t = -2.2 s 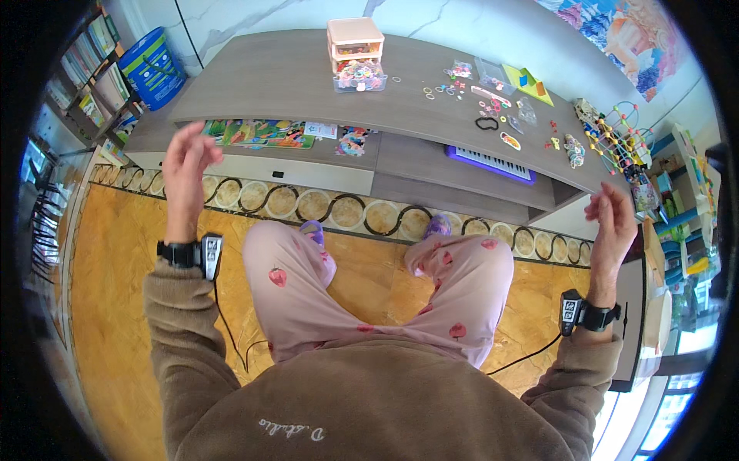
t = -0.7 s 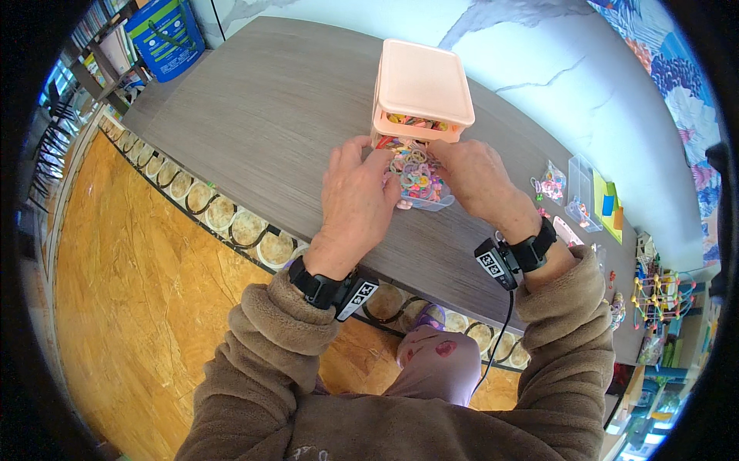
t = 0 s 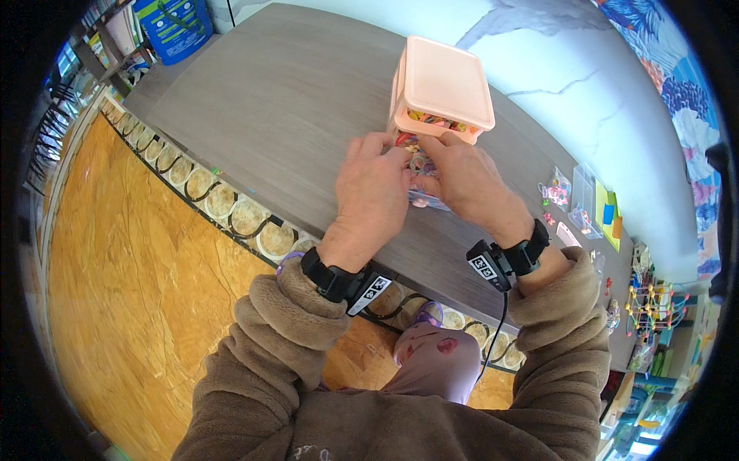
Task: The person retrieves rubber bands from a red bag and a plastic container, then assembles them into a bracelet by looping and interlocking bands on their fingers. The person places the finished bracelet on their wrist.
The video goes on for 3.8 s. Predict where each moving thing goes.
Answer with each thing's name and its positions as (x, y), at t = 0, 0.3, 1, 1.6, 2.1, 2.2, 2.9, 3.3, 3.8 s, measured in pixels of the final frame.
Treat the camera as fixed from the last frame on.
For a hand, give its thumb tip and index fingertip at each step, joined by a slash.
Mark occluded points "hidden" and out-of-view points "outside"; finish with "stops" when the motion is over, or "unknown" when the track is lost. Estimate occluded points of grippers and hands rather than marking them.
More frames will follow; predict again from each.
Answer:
left hand: (402, 169)/(405, 155) (401, 169)/(402, 155) (405, 168)/(399, 157) (406, 171)/(410, 151) (404, 180)/(422, 160) stops
right hand: (413, 176)/(430, 154) (425, 167)/(428, 155) (443, 150)/(443, 139) (509, 235)/(507, 221) (473, 171)/(470, 158) (457, 164)/(452, 153) (446, 163)/(435, 149) (491, 180)/(489, 174) (460, 170)/(449, 163)

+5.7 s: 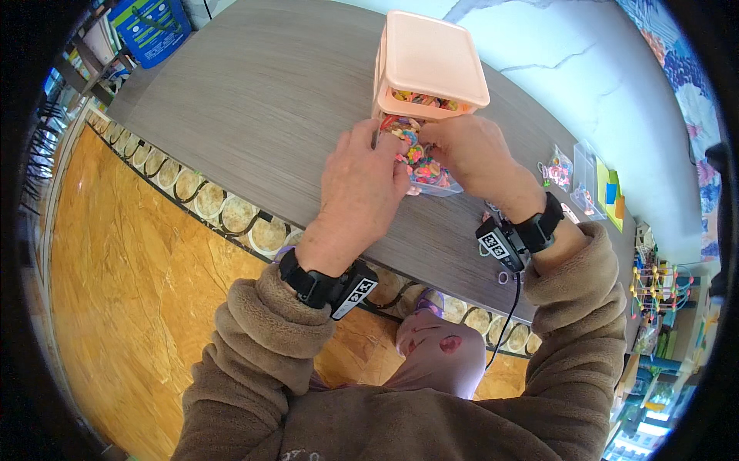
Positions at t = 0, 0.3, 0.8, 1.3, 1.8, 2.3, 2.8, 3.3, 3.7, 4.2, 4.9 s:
bunch of purple and yellow hair ties: hidden hidden hidden hidden (400, 141) (402, 145) (422, 153) (344, 126) (361, 141) (357, 128) (360, 119)
hair tie with purple and pink flower: hidden hidden hidden hidden hidden (492, 165) (435, 155) hidden hidden hidden hidden
left hand: (395, 165)/(398, 145) (396, 166)/(397, 146) (403, 162)/(408, 132) (401, 142)/(401, 122) (400, 146)/(399, 131) (400, 148)/(401, 135) (441, 165)/(442, 148) (363, 126)/(368, 116) (363, 122)/(373, 115) (374, 121)/(381, 116) (361, 111)/(364, 115)
right hand: (444, 150)/(430, 142) (447, 143)/(444, 136) (479, 159)/(478, 162) (454, 152)/(453, 141) (452, 153)/(453, 152) (494, 164)/(495, 169) (441, 159)/(443, 166) (449, 153)/(442, 141) (441, 159)/(436, 152) (442, 137)/(452, 139) (445, 126)/(447, 125)

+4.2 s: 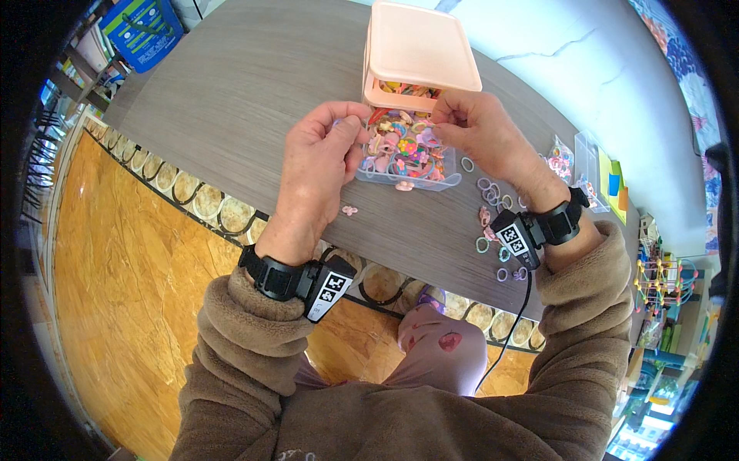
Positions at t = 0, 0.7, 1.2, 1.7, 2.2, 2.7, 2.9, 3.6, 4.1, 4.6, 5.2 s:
bunch of purple and yellow hair ties: (342, 123) (345, 114) (360, 120) (361, 121) (361, 120) (386, 142) (386, 143) (379, 141) (389, 149) (385, 145) (373, 140)
plain pink hair tie: hidden hidden hidden hidden hidden (486, 147) (512, 176) hidden hidden hidden hidden
left hand: (359, 116)/(367, 110) (345, 106)/(348, 109) (356, 112)/(360, 114) (358, 113)/(361, 116) (364, 116)/(362, 122) (386, 134)/(380, 132) (385, 137)/(380, 132) (386, 141)/(376, 129) (391, 146)/(381, 134) (384, 141)/(377, 129) (379, 139)/(372, 128)
right hand: (433, 129)/(443, 131) (435, 117)/(438, 116) (427, 148)/(412, 140) (436, 127)/(433, 123) (435, 137)/(433, 133) (489, 142)/(483, 152) (508, 175)/(506, 184) (460, 150)/(453, 148) (467, 152)/(474, 152) (456, 132)/(446, 131) (439, 147)/(428, 149)

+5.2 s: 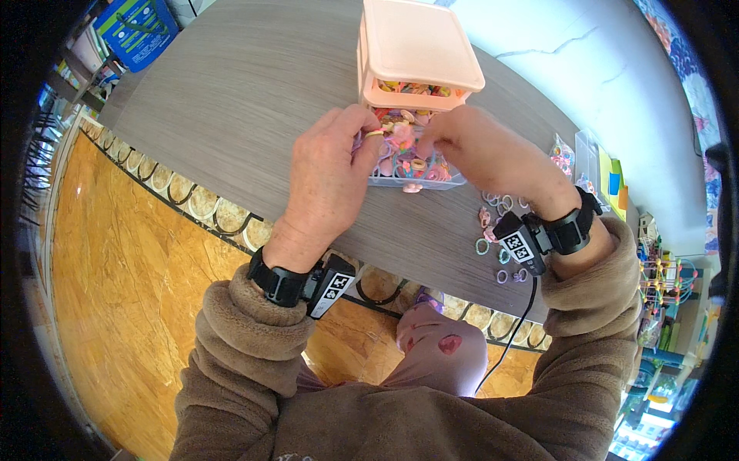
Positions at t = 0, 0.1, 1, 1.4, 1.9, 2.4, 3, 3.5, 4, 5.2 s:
pale pink hair tie with charm: (347, 212) (347, 212) (347, 212) (347, 212) (347, 212) (347, 212) (347, 212) (431, 274) (506, 328) (513, 313)
bunch of purple and yellow hair ties: (371, 138) (372, 137) (375, 139) (376, 140) (380, 140) (401, 125) hidden hidden hidden hidden
left hand: (377, 138)/(370, 126) (375, 137)/(370, 127) (379, 140)/(373, 129) (378, 142)/(371, 131) (382, 142)/(375, 127) (406, 137)/(404, 117) (338, 171)/(330, 156) (343, 186)/(341, 181) (509, 323)/(513, 320) (509, 312)/(512, 308)
right hand: (438, 146)/(427, 148) (437, 132)/(427, 133) (458, 165)/(457, 163) (447, 133)/(443, 138) (448, 134)/(433, 129) (490, 146)/(479, 136) (526, 353)/(525, 342) outside unknown

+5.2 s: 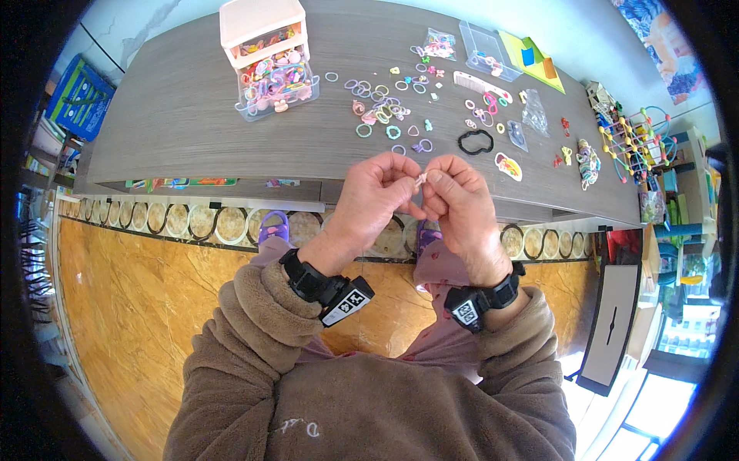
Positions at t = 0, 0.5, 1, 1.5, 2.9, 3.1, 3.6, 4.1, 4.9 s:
pale pink hair tie with charm: (420, 180) (416, 180) (411, 181) (425, 174) (381, 146) (381, 149) (383, 144) (386, 142) (391, 139)
purple hair tie with charm: (423, 146) (423, 146) (423, 146) (423, 146) (421, 143) (419, 150) (406, 154) (409, 153) (415, 153)
left hand: (415, 180)/(418, 176) (396, 182)/(396, 183) (410, 190)/(408, 192) (399, 172)/(398, 170) (396, 162)/(400, 143) (397, 164)/(400, 146) (400, 154)/(402, 155) (420, 168)/(411, 172) (401, 148)/(402, 153)
right hand: (431, 171)/(428, 174) (402, 178)/(414, 175) (420, 196)/(428, 189) (450, 174)/(448, 172) (430, 144)/(431, 141) (426, 149)/(428, 148) (413, 159)/(412, 157) (429, 160)/(430, 161) (427, 156)/(428, 159)

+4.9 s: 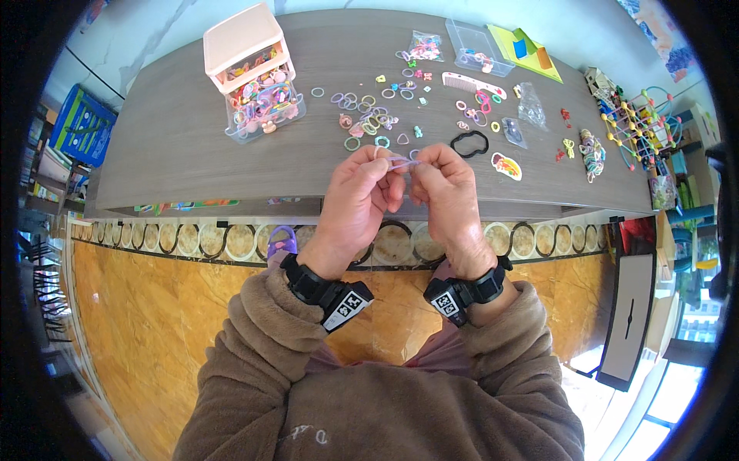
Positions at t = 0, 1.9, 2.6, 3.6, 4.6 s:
pale pink hair tie with charm: (376, 152) (385, 151) (381, 149) (296, 119) (272, 137)
purple hair tie with charm: (402, 164) (389, 150) (381, 148) (293, 118) (268, 136)
lilac hair tie: hidden (469, 111) (413, 92) (304, 107) (293, 126)
left hand: (386, 160)/(389, 165) (398, 167)/(399, 139) (395, 166)/(398, 137) (314, 113)/(315, 117) (290, 128)/(293, 132)
right hand: (417, 164)/(418, 168) (476, 112)/(475, 109) (413, 86)/(418, 81) (294, 90)/(296, 91) (294, 98)/(292, 102)

